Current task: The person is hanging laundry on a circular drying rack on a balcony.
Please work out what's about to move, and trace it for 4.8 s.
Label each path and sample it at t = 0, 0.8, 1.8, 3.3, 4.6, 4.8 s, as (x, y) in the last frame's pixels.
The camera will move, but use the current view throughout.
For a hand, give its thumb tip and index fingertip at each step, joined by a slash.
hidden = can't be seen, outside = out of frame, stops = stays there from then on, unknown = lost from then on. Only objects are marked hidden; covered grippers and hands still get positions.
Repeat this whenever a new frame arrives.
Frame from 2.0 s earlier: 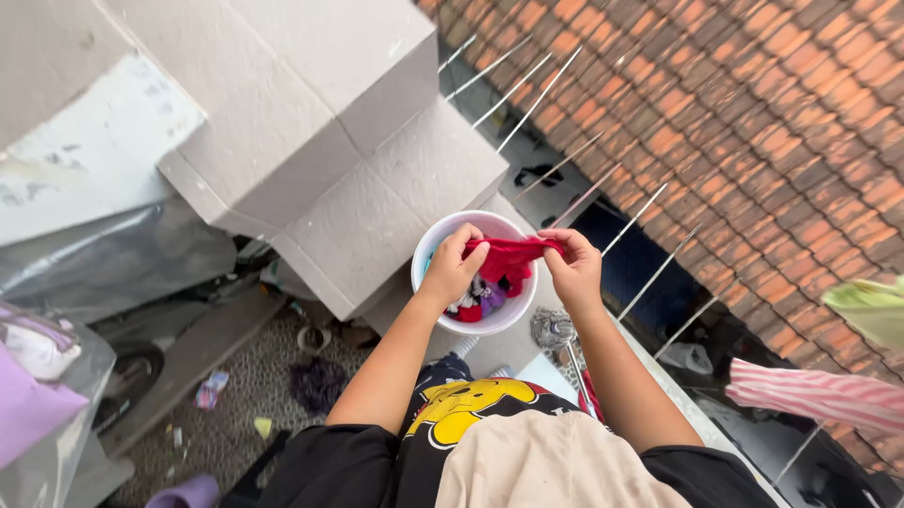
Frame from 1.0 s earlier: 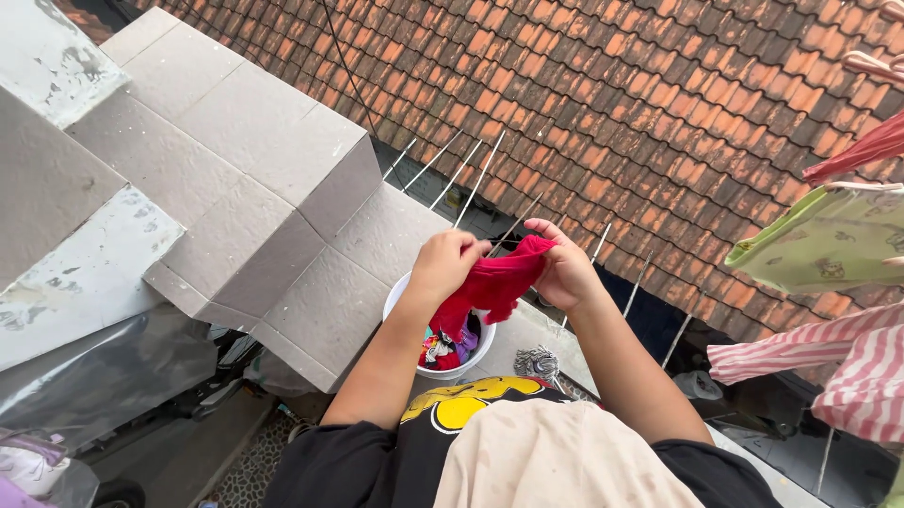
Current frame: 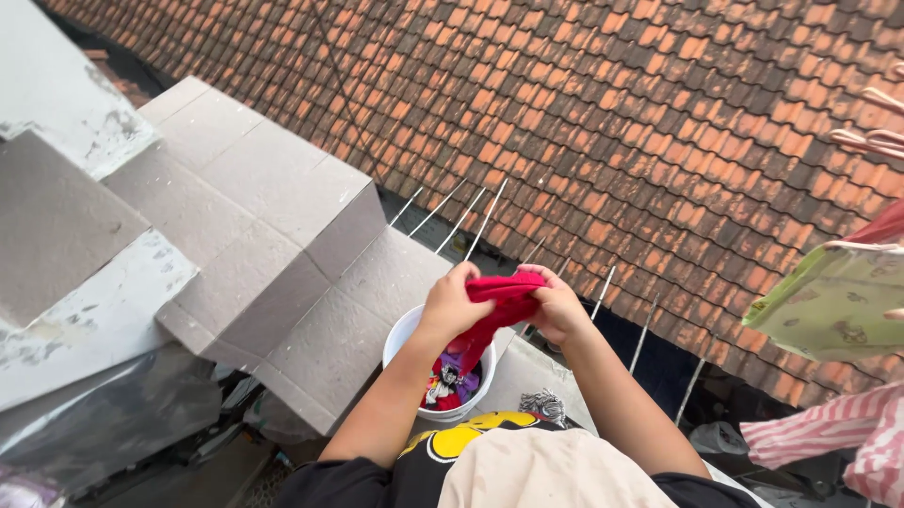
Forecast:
red garment: (500, 299) (533, 318) (560, 325) (593, 320) (586, 333) (586, 332)
left hand: (492, 299)/(476, 281) (520, 298)/(521, 284) (564, 281)/(579, 286) (586, 291)/(601, 277) (586, 322)/(591, 295) (585, 310)/(587, 287)
right hand: (525, 287)/(520, 268) (560, 295)/(556, 271) (589, 326)/(600, 301) (631, 322)/(646, 307) (621, 338)/(633, 322) (617, 328)/(623, 311)

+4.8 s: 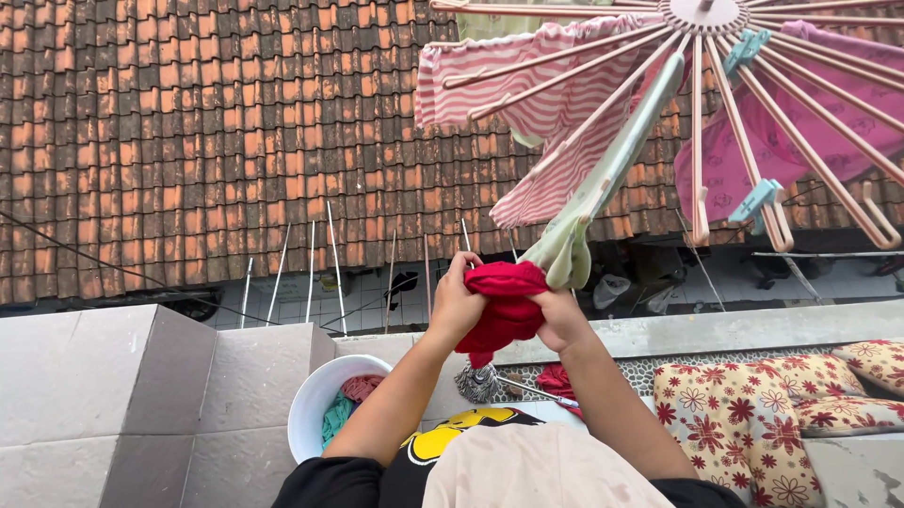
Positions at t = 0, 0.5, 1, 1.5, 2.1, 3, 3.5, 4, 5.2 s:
red garment: (501, 303) (495, 311) (493, 303) (502, 307) (503, 308) (509, 306) (509, 318) (530, 309) (472, 320)
left hand: (489, 285)/(478, 265) (497, 286)/(482, 267) (480, 288)/(473, 264) (496, 297)/(483, 260) (493, 284)/(494, 279) (501, 296)/(495, 264) (503, 291)/(513, 279) (504, 272)/(506, 269) (463, 282)/(467, 266)
right hand: (523, 282)/(519, 264) (513, 290)/(517, 273) (510, 291)/(513, 273) (524, 286)/(519, 273) (527, 282)/(534, 279) (526, 282)/(520, 269) (547, 300)/(513, 283) (553, 296)/(529, 281) (503, 290)/(494, 257)

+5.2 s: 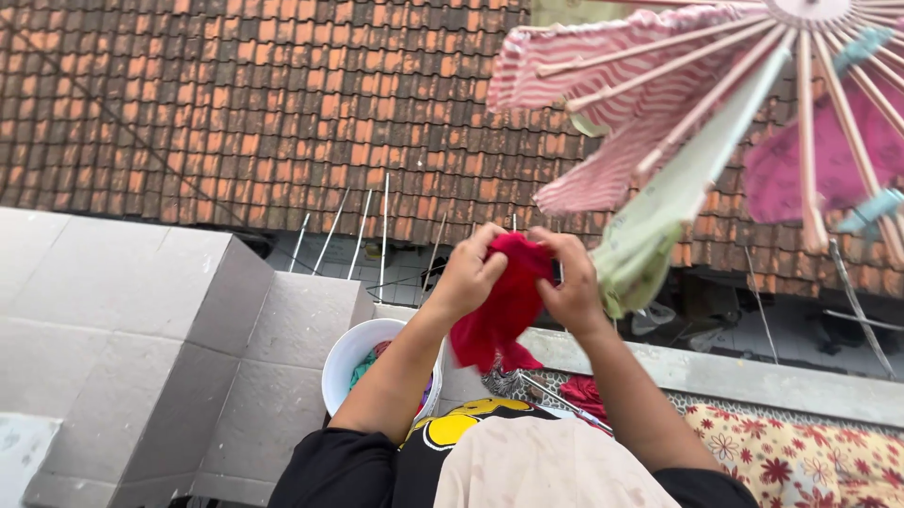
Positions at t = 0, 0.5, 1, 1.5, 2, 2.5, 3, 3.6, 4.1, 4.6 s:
red garment: (506, 296) (474, 260) (502, 292) (477, 272) (480, 273) (467, 295) (477, 279) (481, 297) (486, 292) (477, 307)
left hand: (504, 257)/(510, 244) (447, 241)/(451, 233) (468, 261)/(458, 218) (468, 251)/(469, 231) (451, 246)/(457, 233) (446, 255)/(446, 246) (447, 258)/(428, 230) (465, 276)/(447, 248) (479, 277)/(468, 257) (464, 275)/(469, 260)
right hand: (541, 274)/(539, 239) (524, 226)/(507, 220) (489, 260)/(474, 234) (496, 243)/(490, 244) (504, 256)/(493, 246) (485, 278)/(478, 253) (502, 252)/(483, 244) (503, 264)/(497, 248) (501, 265)/(492, 248) (501, 294)/(490, 263)

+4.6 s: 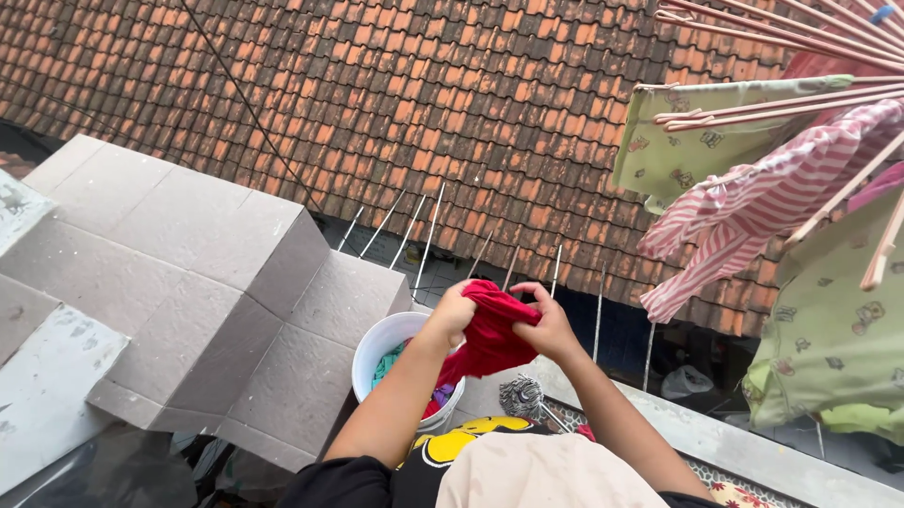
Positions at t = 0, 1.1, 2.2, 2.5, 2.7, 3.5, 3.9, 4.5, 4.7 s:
red garment: (493, 333) (508, 335) (516, 336) (549, 320) (579, 317) (603, 338) (596, 351) (618, 357) (618, 359)
pink circular drying rack: (847, 92) (847, 92) (847, 92) (847, 92) (847, 92) (858, 75) (880, 41) (873, 76) outside
left hand: (486, 299)/(494, 286) (513, 318)/(516, 286) (511, 295)/(523, 289) (532, 276)/(539, 261) (561, 245)/(567, 223) (554, 127)/(550, 117) (681, 252)/(687, 201) (581, 135)/(568, 120) (624, 182)/(625, 171)
right hand: (518, 325)/(513, 293) (528, 308)/(517, 306) (554, 319)/(520, 300) (576, 316)/(557, 292) (608, 315)/(595, 290) (606, 337)/(617, 308) (600, 350)/(598, 322) (614, 365)/(605, 351) (613, 362)/(606, 344)

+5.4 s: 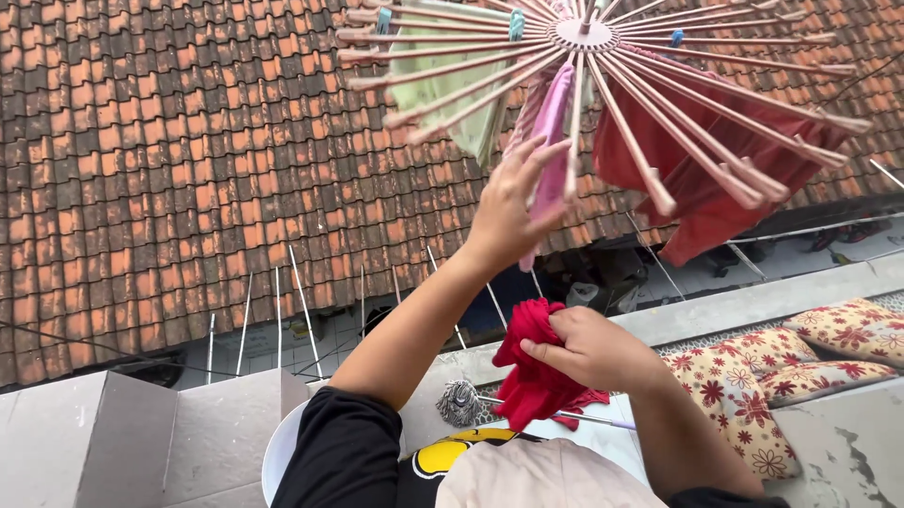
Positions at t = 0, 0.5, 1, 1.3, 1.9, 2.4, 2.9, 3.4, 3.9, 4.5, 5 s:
red garment: (534, 360) (569, 343) (558, 354) (554, 365) (537, 297) (511, 241) (463, 245) (482, 237) (503, 229) (484, 283) (463, 273)
pink circular drying rack: (583, 34) (622, 58) (633, 71) (615, 71) (555, 68) (491, 68) (459, 69) (469, 80) (469, 84) (451, 105) (460, 113)
left hand: (574, 200)/(561, 148) (500, 178)/(513, 155) (496, 192)/(510, 178) (490, 197)/(505, 187) (466, 223)/(480, 207) (443, 235)/(453, 214) (430, 220)/(422, 224) (437, 256)/(431, 257) (428, 257)/(421, 269) (379, 265)/(385, 272) (373, 263)/(379, 265)
right hand: (526, 347)/(542, 346) (557, 330)/(571, 315) (565, 333)/(579, 314) (582, 310)/(582, 300) (556, 208)/(562, 200) (507, 103)/(517, 110) (464, 205)/(475, 121) (491, 133)/(506, 76) (509, 128)/(514, 122) (473, 187)/(478, 135) (479, 285)/(474, 282)

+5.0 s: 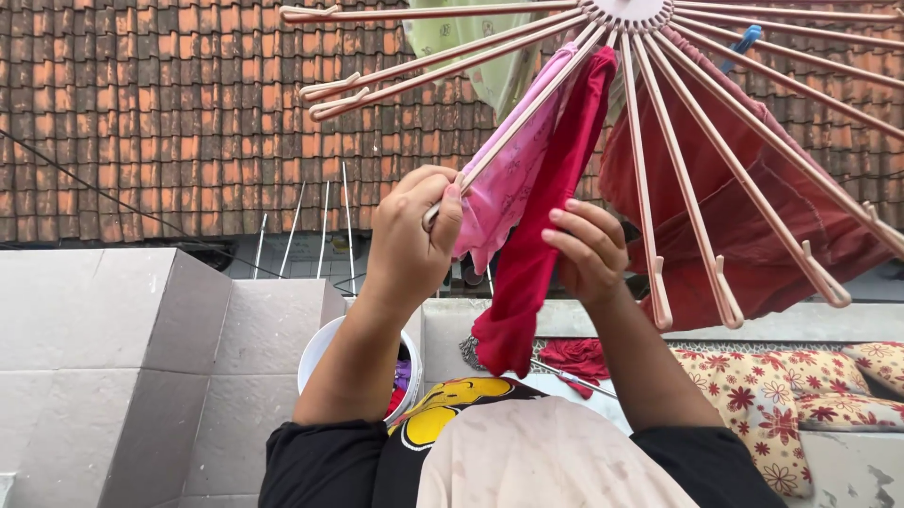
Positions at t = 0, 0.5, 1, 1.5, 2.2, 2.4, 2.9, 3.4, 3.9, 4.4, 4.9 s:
red garment: (544, 219) (561, 220) (541, 211) (535, 194) (552, 176) (548, 183) (558, 191) (558, 207) (541, 203) stops
pink circular drying rack: (626, 8) (623, 15) (613, 3) (602, 7) (623, 11) (632, 13) (633, 2) (633, 22) (621, 18) (614, 13) (625, 13)
left hand: (456, 190)/(460, 194) (453, 208)/(460, 216) (416, 199)/(427, 203) (397, 198)/(411, 201) (404, 192)/(422, 197) (410, 193)/(425, 194) (425, 193)/(439, 199) (422, 221)/(435, 230) (404, 228)/(420, 234) (399, 222)/(417, 225) (440, 217)/(441, 217)
right hand: (559, 235)/(554, 230) (594, 120)/(608, 106) (553, 225)/(541, 224) (580, 169)/(557, 151) (552, 238)/(553, 225) (515, 261)/(532, 239) (508, 329)/(517, 324) (618, 128)/(615, 106) (597, 88)/(588, 69) (592, 93)/(595, 75) (526, 307)/(527, 235)

